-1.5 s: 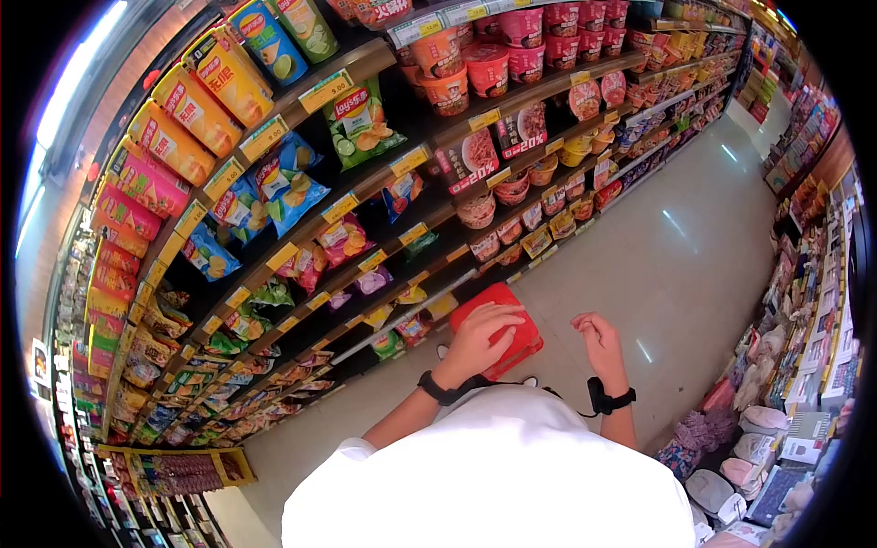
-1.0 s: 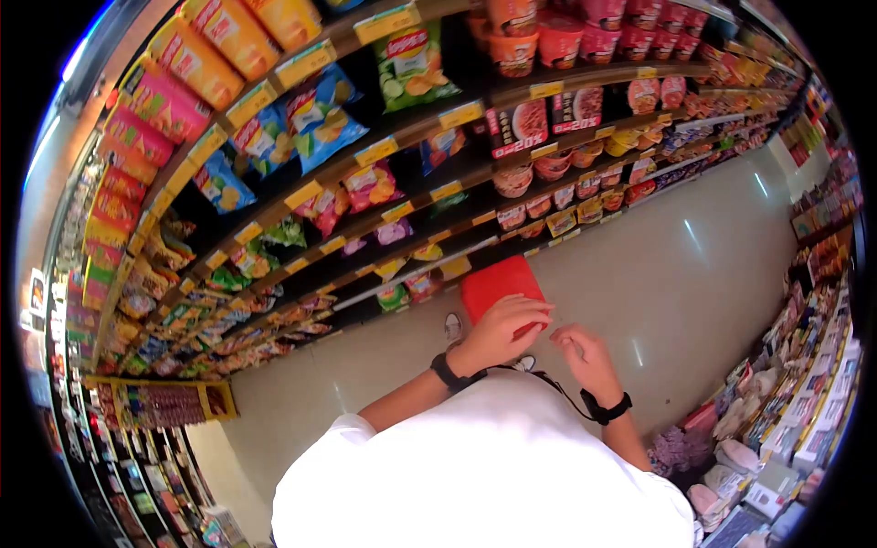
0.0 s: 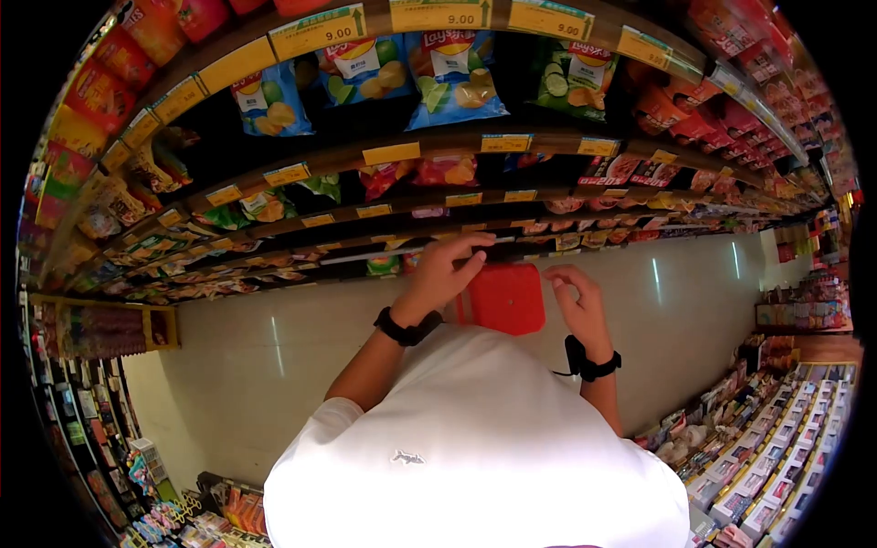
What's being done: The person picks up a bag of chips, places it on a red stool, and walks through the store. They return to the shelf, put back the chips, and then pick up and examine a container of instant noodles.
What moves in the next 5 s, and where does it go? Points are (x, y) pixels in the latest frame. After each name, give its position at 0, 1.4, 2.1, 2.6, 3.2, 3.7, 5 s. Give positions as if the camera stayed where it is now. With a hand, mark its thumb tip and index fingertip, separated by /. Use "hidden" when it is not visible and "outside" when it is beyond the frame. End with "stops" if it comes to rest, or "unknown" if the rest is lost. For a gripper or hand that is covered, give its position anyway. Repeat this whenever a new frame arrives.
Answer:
left hand: (482, 252)/(490, 239) (491, 227)/(501, 216) (483, 224)/(490, 221) (478, 218)/(485, 214) (481, 220)/(489, 216) (485, 221)/(492, 218) (671, 373)/(673, 368)
right hand: (557, 278)/(551, 272) (561, 260)/(558, 249) (544, 248)/(544, 241) (547, 247)/(545, 240) (552, 251)/(550, 243) (559, 253)/(557, 247) (674, 441)/(673, 437)

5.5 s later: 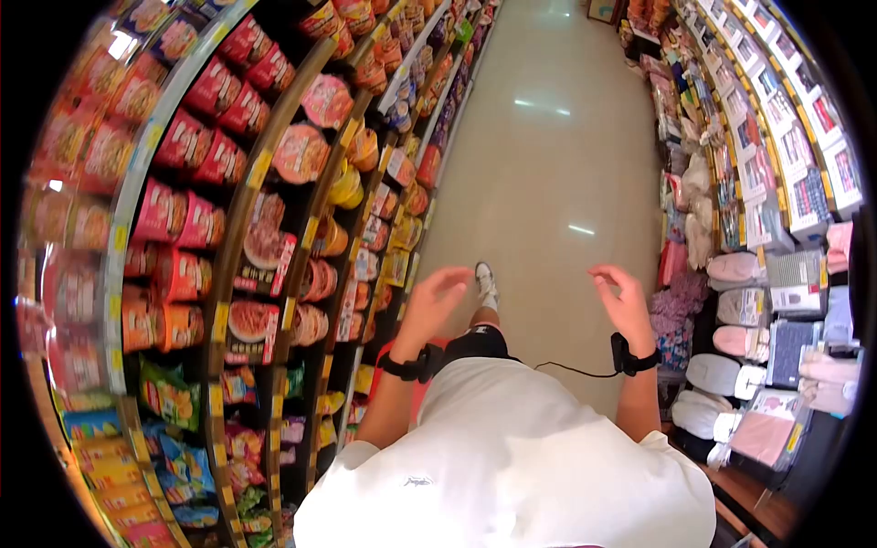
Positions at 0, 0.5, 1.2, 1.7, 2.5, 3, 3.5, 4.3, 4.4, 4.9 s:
left hand: (462, 283)/(466, 269) (468, 113)/(473, 108) (521, 11)/(521, 12) outside outside outside outside outside stops
right hand: (597, 275)/(594, 269) (602, 128)/(600, 129) (605, 24)/(603, 27) outside outside outside outside outside outside outside

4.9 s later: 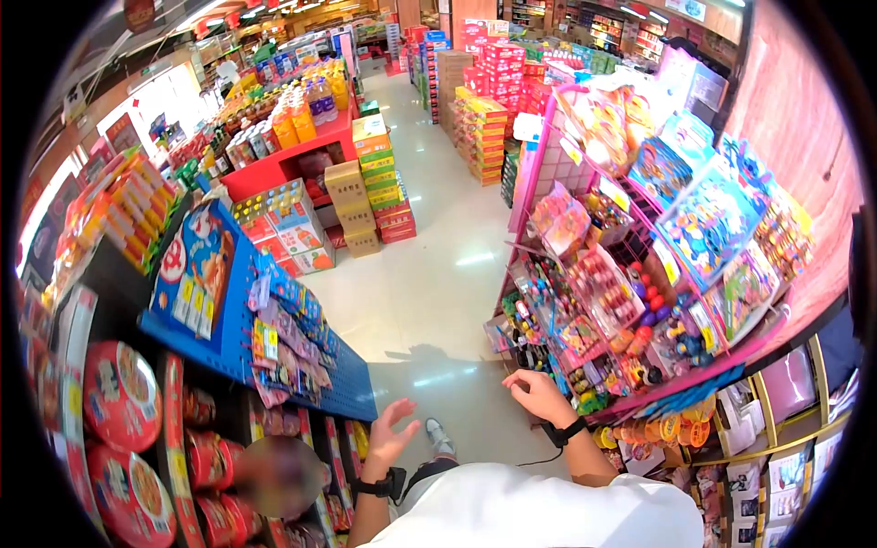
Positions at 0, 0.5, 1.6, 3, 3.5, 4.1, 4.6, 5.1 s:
left hand: (417, 419)/(406, 396) (380, 317)/(377, 298) (397, 194)/(398, 184) (388, 184)/(392, 175) stops
right hand: (512, 383)/(509, 380) (463, 301)/(462, 299) (453, 198)/(452, 200) (443, 187)/(442, 191) stops

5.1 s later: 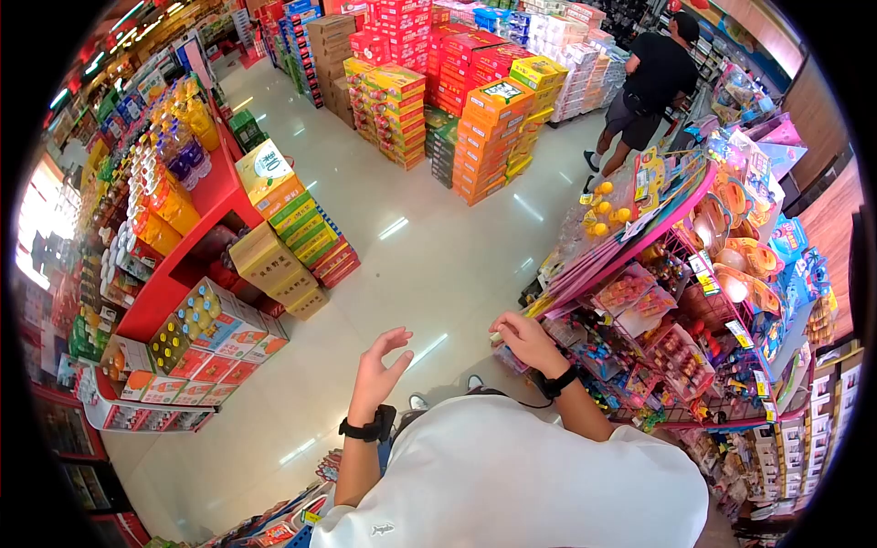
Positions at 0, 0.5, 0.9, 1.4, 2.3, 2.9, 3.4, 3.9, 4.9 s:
left hand: (410, 351)/(405, 327) (411, 350)/(406, 325) (413, 348)/(408, 323) (406, 345)/(398, 321) (425, 345)/(415, 319) (436, 334)/(428, 308) (442, 333)/(435, 306) (440, 336)/(433, 310) (437, 342)/(428, 316)

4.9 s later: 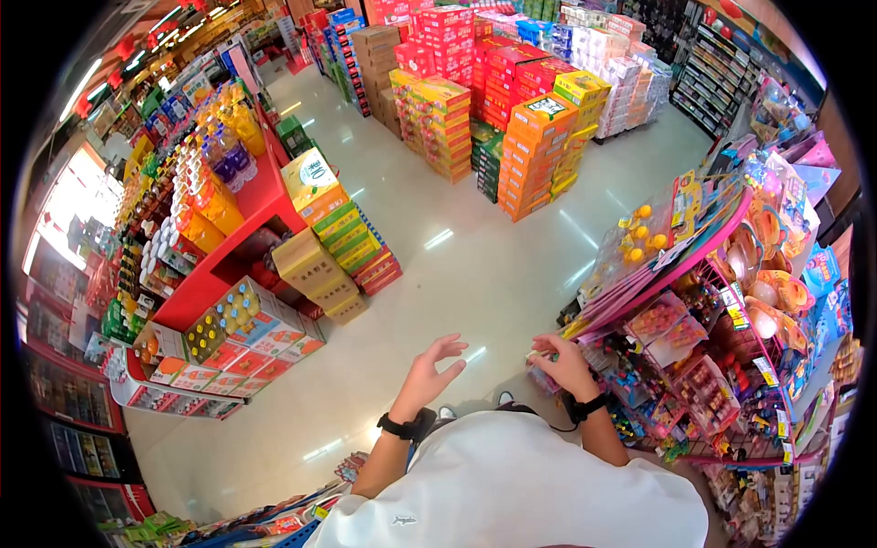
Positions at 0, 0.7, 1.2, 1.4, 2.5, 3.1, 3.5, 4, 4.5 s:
left hand: (464, 360)/(458, 334) (462, 367)/(463, 341) (546, 390)/(555, 367) (589, 407)/(601, 387) (646, 446)/(657, 439) (646, 481)/(655, 481) (637, 544)/(644, 546) outside outside
right hand: (532, 355)/(536, 338) (530, 383)/(537, 366) (593, 414)/(603, 400) (619, 432)/(631, 420) (645, 492)/(646, 490) (617, 541)/(617, 537) outside outside outside

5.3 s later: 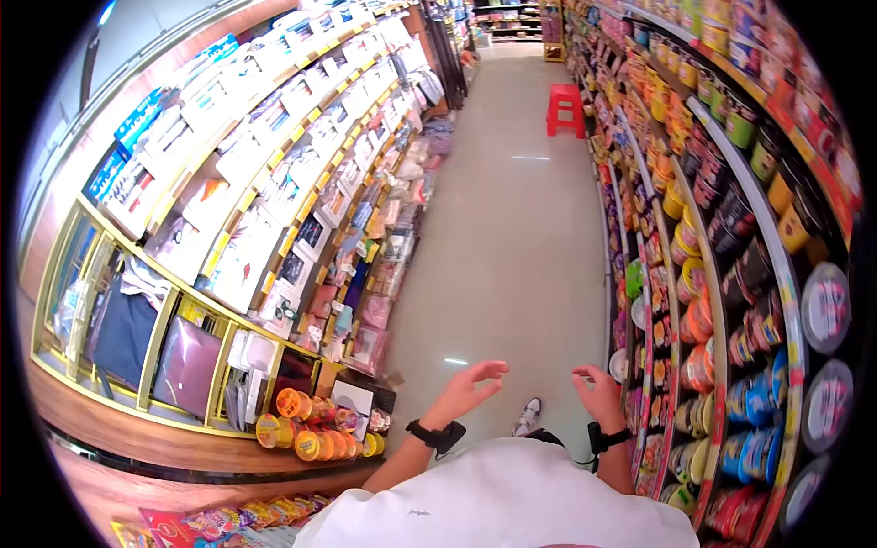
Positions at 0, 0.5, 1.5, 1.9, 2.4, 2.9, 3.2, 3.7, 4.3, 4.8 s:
left hand: (499, 381)/(502, 362) (507, 282)/(505, 268) (501, 143)/(503, 140) (519, 111)/(520, 108) (521, 89)/(522, 86) (512, 70)/(513, 69) (525, 64)/(525, 64) (536, 53)/(536, 53) (523, 46)/(523, 46) (536, 41)/(538, 41)
right hand: (574, 374)/(576, 368) (569, 268)/(568, 267) (547, 152)/(548, 153) (558, 116)/(560, 116) (556, 90)/(558, 90) (545, 71)/(547, 72) (556, 70)/(558, 70) (565, 59)/(565, 60) (548, 44)/(550, 46) (558, 43)/(561, 45)

